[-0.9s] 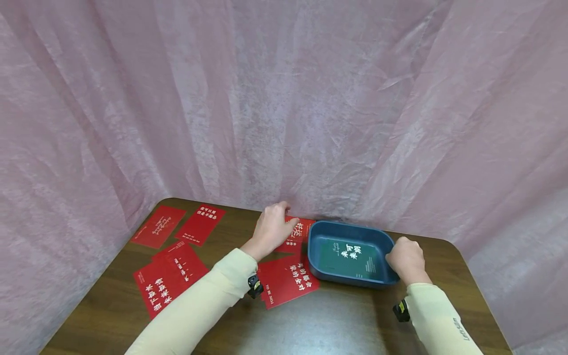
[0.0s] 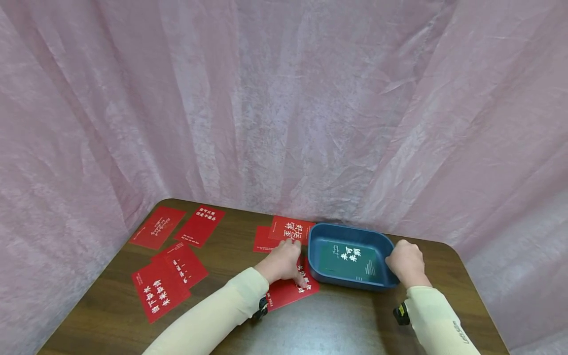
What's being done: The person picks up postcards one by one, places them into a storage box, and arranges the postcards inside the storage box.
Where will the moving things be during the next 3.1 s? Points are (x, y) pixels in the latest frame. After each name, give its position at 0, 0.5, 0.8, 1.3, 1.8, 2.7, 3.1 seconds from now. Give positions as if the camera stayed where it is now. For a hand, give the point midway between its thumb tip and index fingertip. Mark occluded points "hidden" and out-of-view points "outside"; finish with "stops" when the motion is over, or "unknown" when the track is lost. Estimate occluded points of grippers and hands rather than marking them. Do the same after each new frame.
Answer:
red postcard reading 考的都会 蒙的全对: (289, 285) (280, 279) (270, 277) (269, 270) (263, 268) (267, 258) (280, 249)
left hand: (301, 266) (288, 262) (280, 257) (269, 254) (268, 243) (274, 230) (279, 225)

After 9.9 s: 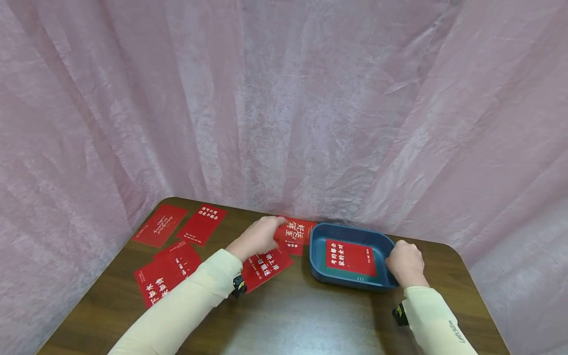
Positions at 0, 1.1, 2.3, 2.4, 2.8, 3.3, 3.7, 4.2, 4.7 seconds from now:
red postcard reading 考研上岸 一切顺遂: (264, 267) (259, 275) (266, 270) (267, 270) (270, 260) (274, 240) (278, 227) (286, 218) (296, 215)
left hand: (281, 233) (278, 261) (278, 249) (277, 246) (273, 232) (270, 216) (269, 208) (272, 204) (279, 205)

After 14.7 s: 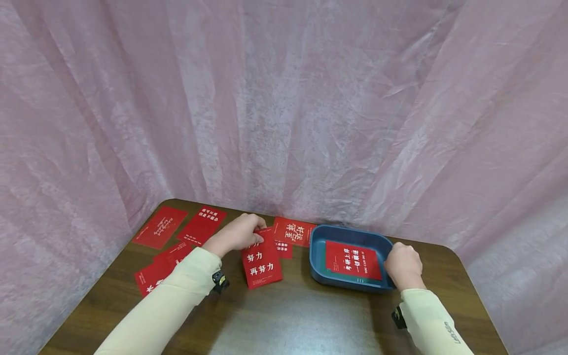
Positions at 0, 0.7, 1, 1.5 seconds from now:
red postcard reading 努力 努力 再努力: (261, 257) (270, 233) (276, 223) (280, 210)
left hand: (262, 237) (263, 219) (262, 210) (263, 205)

